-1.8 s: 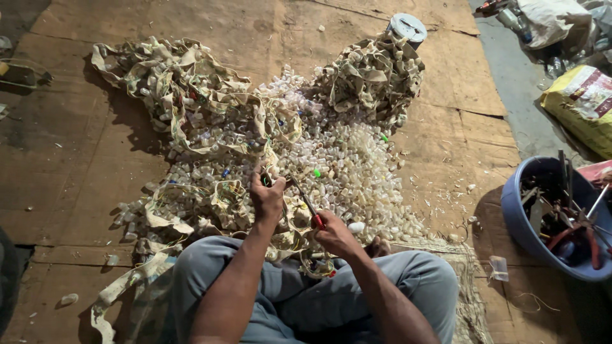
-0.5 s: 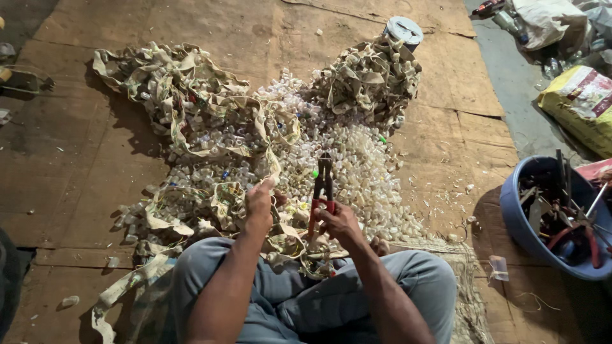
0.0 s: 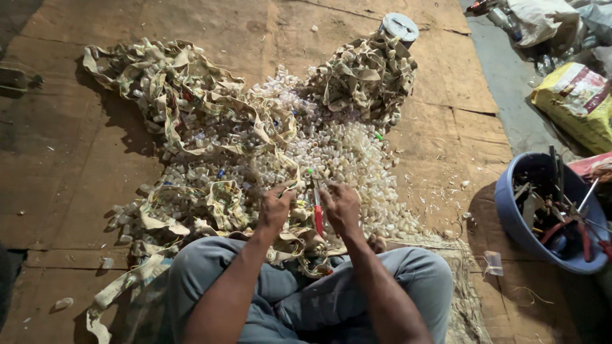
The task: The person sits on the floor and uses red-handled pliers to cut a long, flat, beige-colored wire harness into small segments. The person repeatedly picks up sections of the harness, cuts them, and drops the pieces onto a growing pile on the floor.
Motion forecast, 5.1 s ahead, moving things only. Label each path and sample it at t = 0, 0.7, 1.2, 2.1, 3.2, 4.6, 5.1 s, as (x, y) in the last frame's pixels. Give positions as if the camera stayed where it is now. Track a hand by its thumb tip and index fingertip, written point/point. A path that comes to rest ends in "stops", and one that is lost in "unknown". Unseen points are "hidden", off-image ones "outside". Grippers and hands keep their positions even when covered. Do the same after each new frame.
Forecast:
red-handled pliers: (318, 204) (318, 204) (320, 205) (327, 189) (306, 206) (307, 200) (312, 199)
long flat beige wire harness: (293, 182) (287, 183) (273, 178) (264, 174) (242, 172) (241, 172) (252, 173)
left hand: (292, 191)/(294, 183) (298, 191)/(296, 186) (288, 185)/(281, 182) (283, 182)/(276, 183) (263, 176)/(248, 168) (261, 174)/(243, 165) (263, 175)/(266, 175)
right hand: (320, 193)/(326, 189) (317, 188)/(310, 192) (320, 211)/(336, 202) (333, 195)/(331, 200) (311, 226)/(309, 223) (299, 214)/(302, 227) (311, 214)/(311, 213)

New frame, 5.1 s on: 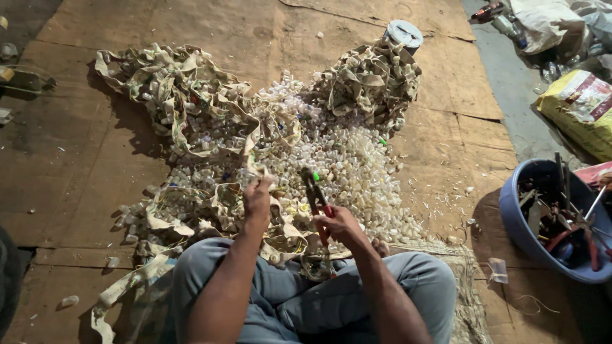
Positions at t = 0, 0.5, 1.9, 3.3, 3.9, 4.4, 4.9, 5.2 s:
red-handled pliers: (318, 203) (332, 206) (350, 219) (312, 197) (323, 197) (308, 208) stops
long flat beige wire harness: (258, 176) (296, 188) (297, 188) (263, 177) (260, 171) (263, 172) stops
left hand: (269, 178)/(272, 178) (300, 207)/(302, 214) (306, 194)/(306, 201) (274, 182)/(277, 186) (271, 172)/(274, 180) (270, 174)/(276, 185) (274, 175)/(278, 180) (275, 174)/(280, 178)
right hand: (317, 217)/(317, 216) (325, 196)/(328, 191) (315, 197)/(311, 193) (304, 204)/(295, 214) (323, 222)/(321, 215) (313, 230)/(312, 226) (312, 226)/(313, 221) (307, 228)/(310, 215)

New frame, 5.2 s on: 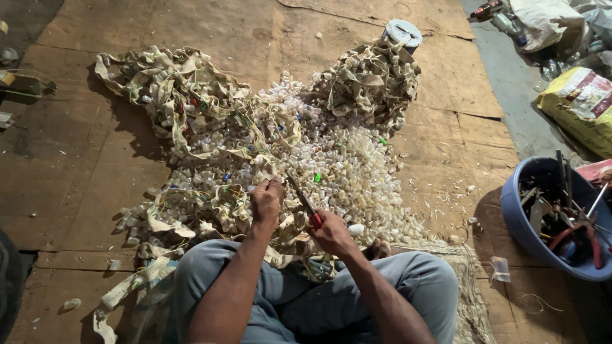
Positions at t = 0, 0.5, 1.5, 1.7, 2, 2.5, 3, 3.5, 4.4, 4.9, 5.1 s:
red-handled pliers: (308, 207) (296, 219) (316, 209) (332, 200) (327, 212) (335, 213) (335, 213) (335, 213) (331, 192) (317, 194) (356, 183)
long flat beige wire harness: (267, 173) (256, 172) (253, 173) (253, 172) (271, 177) (297, 197) (290, 195) (289, 192) (266, 188) (258, 183) (256, 182)
left hand: (276, 176)/(281, 180) (264, 174)/(265, 183) (251, 169)/(259, 167) (247, 166)/(260, 166) (272, 180)/(280, 183) (309, 222)/(300, 223) (290, 196)/(290, 201) (300, 200)/(297, 199) (280, 192)/(261, 188) (272, 182)/(271, 184) (273, 184)/(264, 179)
right hand: (309, 229)/(311, 217) (303, 233)/(299, 236) (316, 220)/(315, 220) (326, 210)/(328, 213) (329, 204)/(335, 198) (308, 201)/(303, 198) (305, 204)/(307, 195) (315, 203)/(311, 190) (324, 198)/(324, 201) (312, 203)/(313, 205) (343, 211)/(342, 187)

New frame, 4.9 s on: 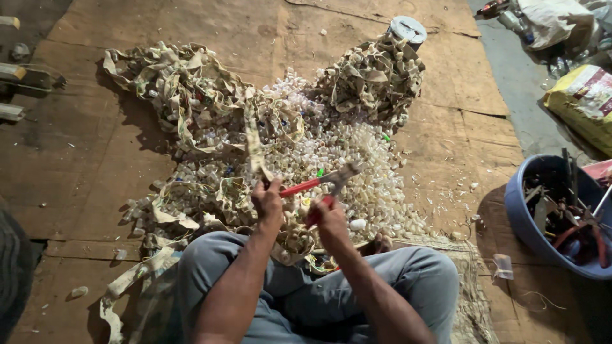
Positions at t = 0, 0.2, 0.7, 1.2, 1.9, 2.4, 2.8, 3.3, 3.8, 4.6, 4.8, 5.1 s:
red-handled pliers: (323, 186) (362, 176) (311, 209) (311, 207) (302, 213) (324, 204) (338, 197) (333, 217) (333, 217) (332, 210) (337, 207) (342, 186)
long flat beige wire harness: (264, 177) (262, 176) (265, 174) (270, 175) (260, 168) (260, 170) (267, 171) (312, 192) (314, 191) (292, 184) (289, 182) (286, 178)
left hand: (277, 176)/(277, 178) (278, 178)/(270, 173) (281, 177)/(276, 174) (286, 179)/(281, 177) (271, 174)/(268, 175) (274, 174)/(276, 176) (271, 170)/(280, 178) (313, 193)/(320, 204) (306, 190)/(313, 195) (301, 190)/(300, 187) (299, 187)/(297, 185) (297, 185)/(297, 181)
right hand: (317, 197)/(318, 200) (348, 205)/(347, 182) (312, 234)/(315, 227) (318, 230)/(319, 217) (307, 230)/(310, 230) (318, 215)/(323, 222) (337, 209)/(338, 212) (332, 193)/(319, 191) (330, 194)/(328, 189) (334, 225)/(341, 223) (332, 226)/(342, 225) (340, 194)/(340, 199)

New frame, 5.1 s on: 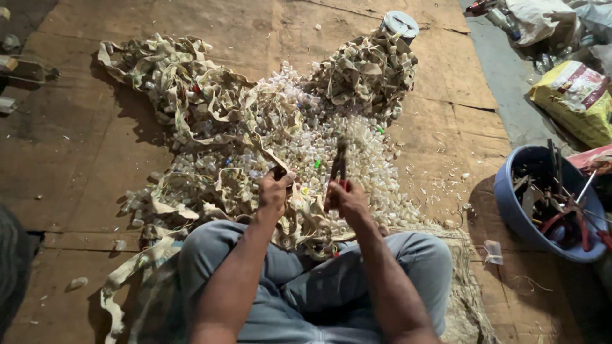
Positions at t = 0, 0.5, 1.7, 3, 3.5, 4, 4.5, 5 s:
red-handled pliers: (338, 175) (332, 178) (302, 199) (303, 191) (308, 190) (312, 179) (322, 201) (340, 198)
long flat beige wire harness: (282, 168) (287, 164) (276, 164) (277, 161) (258, 156) (261, 165) (287, 183) (294, 185)
left hand: (293, 175)/(293, 171) (295, 166)/(295, 166) (279, 161)/(282, 160) (284, 163)/(285, 167) (257, 157)/(264, 155) (263, 170)/(270, 169) (289, 186)/(293, 200) (299, 191)/(302, 194)
right hand: (334, 184)/(334, 189) (337, 193)/(335, 192) (306, 220)/(310, 215) (297, 206)/(305, 219) (306, 201)/(307, 212) (307, 193)/(303, 199) (319, 196)/(328, 189) (305, 199)/(299, 186)

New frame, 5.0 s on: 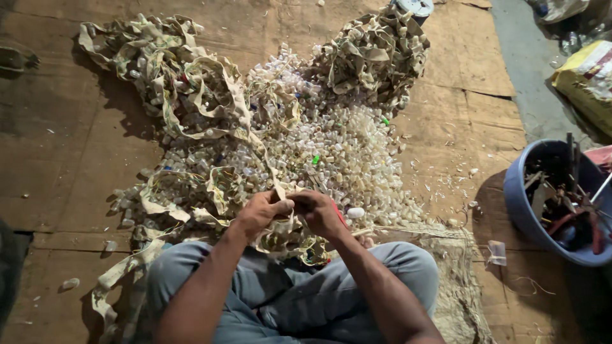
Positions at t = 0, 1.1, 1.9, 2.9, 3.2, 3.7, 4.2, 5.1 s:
red-handled pliers: (333, 208) (324, 201) (298, 189) (293, 201) (294, 201) (292, 200) (306, 190) (307, 195)
long flat beige wire harness: (282, 194) (270, 182) (242, 178) (249, 171) (252, 171) (250, 171) (257, 174) (257, 169)
left hand: (288, 201)/(292, 203) (283, 186)/(277, 194) (249, 177)/(253, 173) (259, 172)/(259, 165) (265, 175)/(265, 173) (261, 174)/(262, 171) (264, 181)/(271, 177) (256, 175)/(256, 168)
right hand: (295, 209)/(287, 196) (319, 217)/(332, 213) (298, 199)/(290, 212) (309, 226)/(300, 220) (310, 224)/(302, 218) (290, 215)/(296, 220) (300, 200)/(302, 212) (301, 204)/(298, 205)

